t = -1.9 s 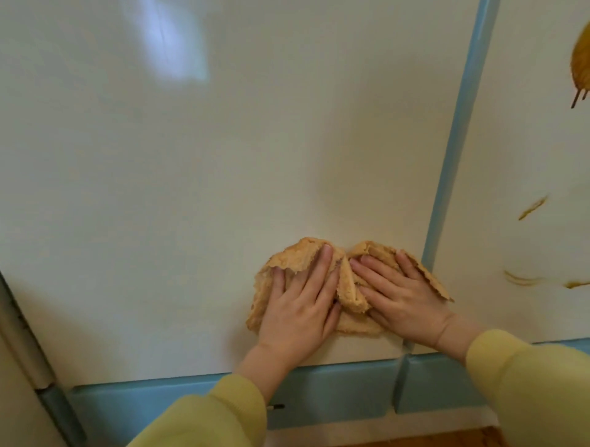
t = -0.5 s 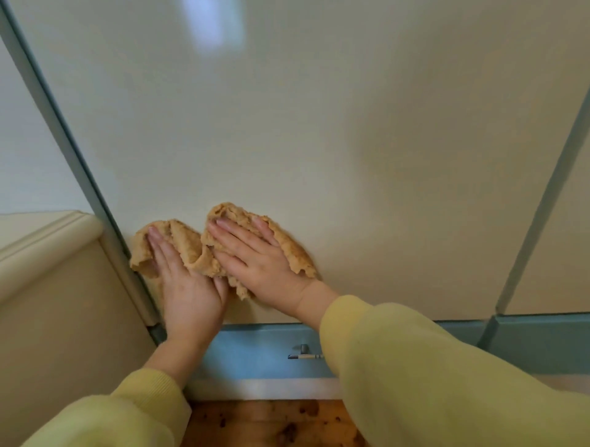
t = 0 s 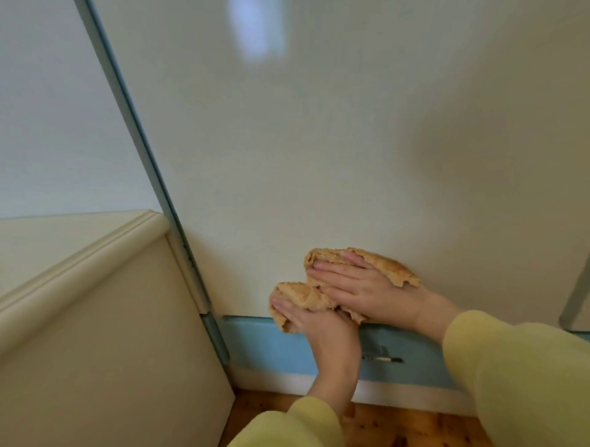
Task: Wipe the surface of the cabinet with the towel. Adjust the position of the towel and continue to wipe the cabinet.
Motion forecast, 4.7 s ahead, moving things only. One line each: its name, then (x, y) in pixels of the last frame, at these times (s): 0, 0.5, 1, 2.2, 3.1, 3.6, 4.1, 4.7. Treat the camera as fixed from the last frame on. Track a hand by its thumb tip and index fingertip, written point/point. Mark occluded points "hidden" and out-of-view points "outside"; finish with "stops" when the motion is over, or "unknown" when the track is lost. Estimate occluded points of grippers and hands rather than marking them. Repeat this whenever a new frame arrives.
orange towel: (332, 270) (407, 292) (559, 323) (401, 322) outside hidden hidden hidden

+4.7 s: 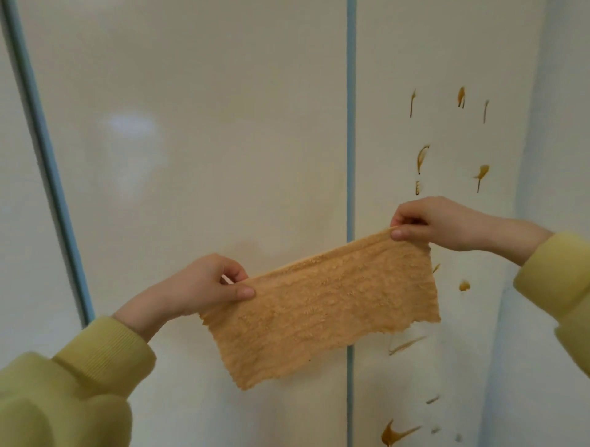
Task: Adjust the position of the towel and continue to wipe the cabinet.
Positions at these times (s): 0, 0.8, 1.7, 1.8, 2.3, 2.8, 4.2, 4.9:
orange towel: (323, 307) (405, 228) (439, 126) (440, 113) (436, 107) (432, 74) (474, 179) (434, 104)
left hand: (258, 289)/(251, 290) (350, 198)/(356, 199) (397, 77)/(396, 77) (397, 63)/(395, 63) (423, 90)/(408, 76) (439, 69)/(431, 36) (469, 178)/(460, 154) (435, 102)/(418, 70)
right hand: (386, 232)/(392, 235) (465, 189)/(469, 188) (510, 87)/(508, 89) (507, 76)/(505, 75) (472, 88)/(482, 76) (439, 63)/(456, 31) (480, 169)/(486, 154) (441, 92)/(459, 56)

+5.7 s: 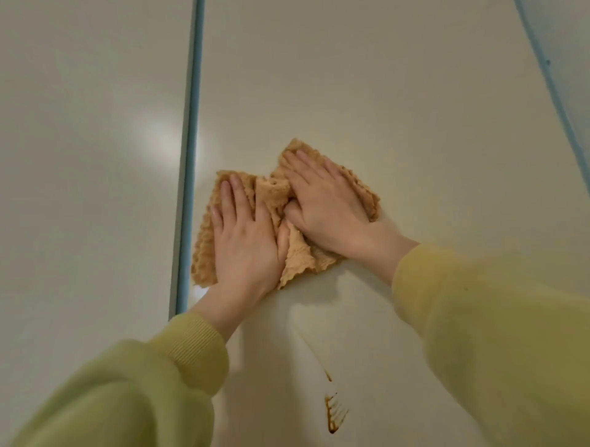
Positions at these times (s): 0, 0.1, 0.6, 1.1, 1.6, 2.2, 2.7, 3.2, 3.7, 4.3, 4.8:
orange towel: (281, 217) (320, 199) (474, 236) (523, 323) (423, 376) (267, 334) (267, 365) outside outside outside outside
left hand: (286, 216)/(251, 178) (317, 196)/(276, 159) (470, 237)/(436, 194) (516, 325)/(477, 270) (417, 371)/(389, 308) (265, 338)/(244, 284) (268, 370)/(244, 312) outside/(246, 403) outside outside/(449, 442) outside
right hand: (286, 197)/(277, 155) (329, 186)/(325, 140) (482, 227)/(486, 179) (530, 309)/(535, 255) (425, 353)/(443, 303) (270, 318)/(272, 271) (276, 348)/(271, 299) (283, 443)/(268, 387) outside outside/(487, 420) outside

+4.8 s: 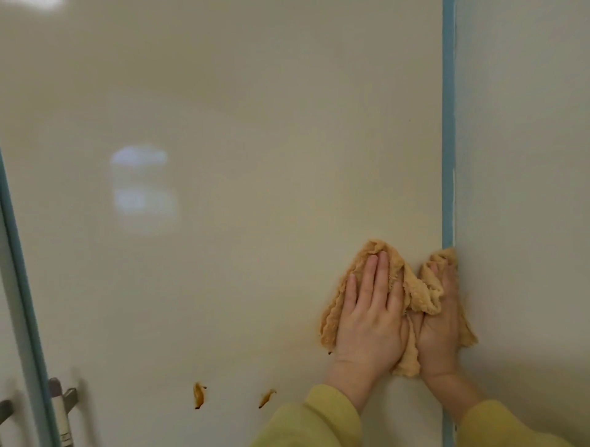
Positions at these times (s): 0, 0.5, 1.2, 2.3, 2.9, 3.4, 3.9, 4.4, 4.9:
orange towel: (406, 306) (278, 366) (197, 394) (371, 430) outside outside outside outside outside
left hand: (404, 302)/(390, 265) (273, 364)/(268, 319) (202, 392)/(183, 343) (364, 433)/(358, 391) outside/(142, 430) outside/(156, 446) outside/(224, 433) outside/(324, 432) outside
right hand: (412, 290)/(438, 255) (283, 352)/(292, 312) (206, 376)/(212, 338) (377, 419)/(386, 388) outside/(159, 423) outside/(190, 425) outside/(287, 398) outside/(403, 404) outside

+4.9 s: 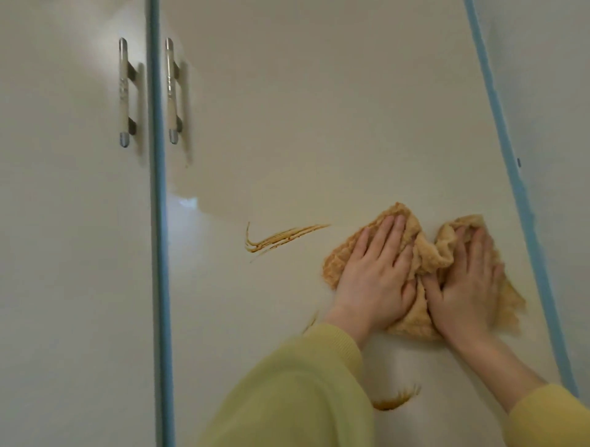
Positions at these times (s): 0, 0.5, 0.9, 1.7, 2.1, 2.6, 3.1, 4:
orange towel: (424, 272) (285, 235) (238, 220) (262, 372) (267, 378) (349, 349) (478, 335) (346, 432)
left hand: (410, 279)/(397, 249) (278, 236)/(264, 191) (225, 226)/(200, 182) (260, 382)/(240, 325) (270, 375)/(249, 321) (350, 349)/(325, 300) (471, 335)/(446, 286) (340, 440)/(341, 382)
right hand: (423, 264)/(460, 227) (287, 226)/(307, 181) (237, 213)/(235, 169) (267, 371)/(268, 320) (270, 369)/(277, 326) (358, 341)/(367, 297) (484, 326)/(523, 284) (343, 433)/(373, 383)

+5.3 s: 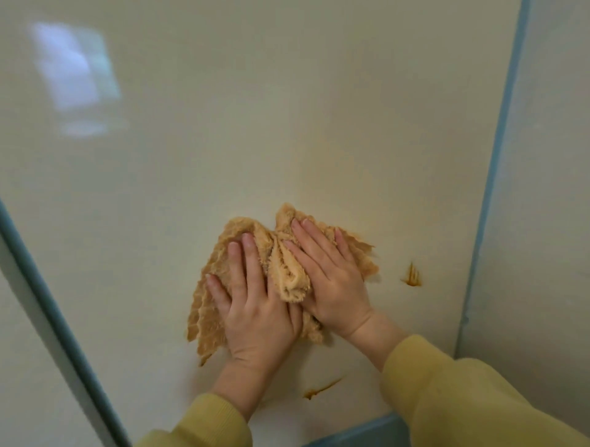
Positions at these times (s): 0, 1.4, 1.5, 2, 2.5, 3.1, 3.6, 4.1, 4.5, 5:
orange towel: (281, 277) (305, 331) (263, 331) (174, 340) (239, 395) (403, 338) (412, 382) (262, 398) (192, 435) outside
left hand: (288, 278)/(267, 230) (304, 326)/(305, 288) (261, 333)/(252, 290) (184, 347)/(134, 316) (253, 400)/(218, 370) (396, 355)/(386, 321) (388, 396)/(406, 368) (261, 415)/(247, 376) (211, 441)/(167, 408) outside/(218, 433)
right hand: (289, 269)/(286, 226) (306, 322)/(328, 288) (261, 332)/(278, 282) (184, 339)/(163, 300) (249, 380)/(225, 366) (397, 344)/(401, 311) (419, 383)/(437, 355) (284, 395)/(268, 364) (205, 412)/(180, 400) (247, 440)/(224, 431)

